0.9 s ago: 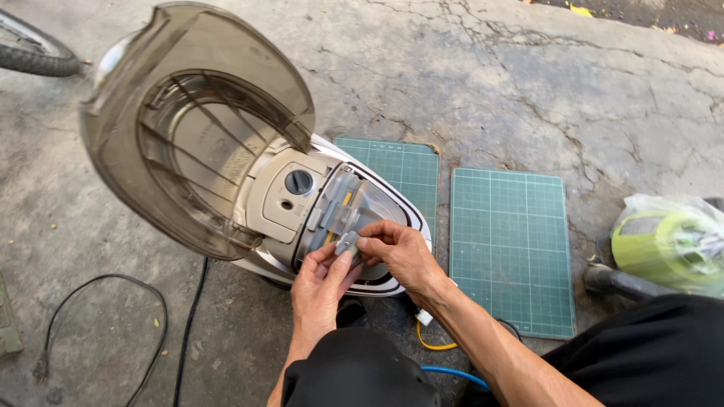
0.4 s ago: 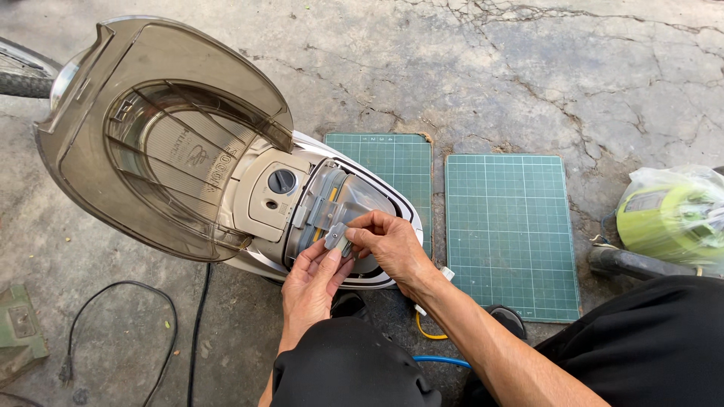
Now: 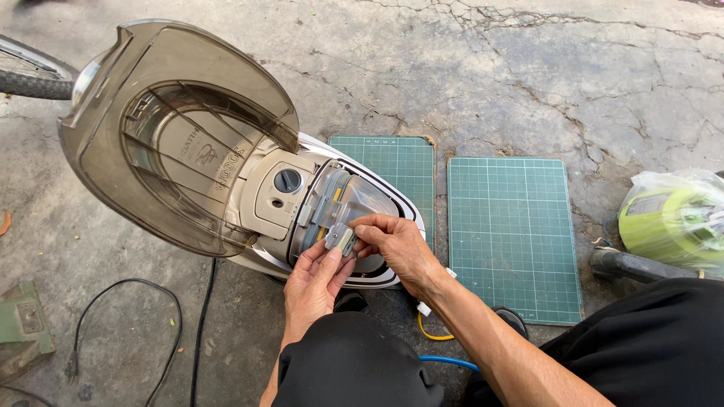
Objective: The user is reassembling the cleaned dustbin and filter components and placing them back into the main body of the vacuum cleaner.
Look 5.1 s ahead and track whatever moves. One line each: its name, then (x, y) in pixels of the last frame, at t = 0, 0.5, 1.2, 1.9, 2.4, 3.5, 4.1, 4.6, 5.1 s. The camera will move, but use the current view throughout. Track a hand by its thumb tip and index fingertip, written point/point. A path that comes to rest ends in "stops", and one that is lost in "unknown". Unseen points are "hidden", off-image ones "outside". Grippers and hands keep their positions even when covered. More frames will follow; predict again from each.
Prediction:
small grey plastic latch clip: (340, 239) (340, 240) (341, 251) (337, 234) (339, 231) (327, 230) (329, 248) (326, 230) (328, 214)
left hand: (336, 258)/(330, 246) (334, 260)/(328, 247) (332, 266)/(335, 240) (333, 257)/(330, 238) (325, 246)/(325, 232) (318, 244)/(323, 234) (323, 264)/(326, 255) (321, 243)/(319, 242) (325, 227)/(318, 226)
right hand: (358, 234)/(348, 233) (357, 235)/(346, 234) (346, 262)/(340, 254) (339, 244)/(341, 240) (342, 236)/(344, 227) (345, 223)/(337, 222) (336, 252)/(336, 240) (339, 231)/(338, 228) (341, 213)/(342, 208)

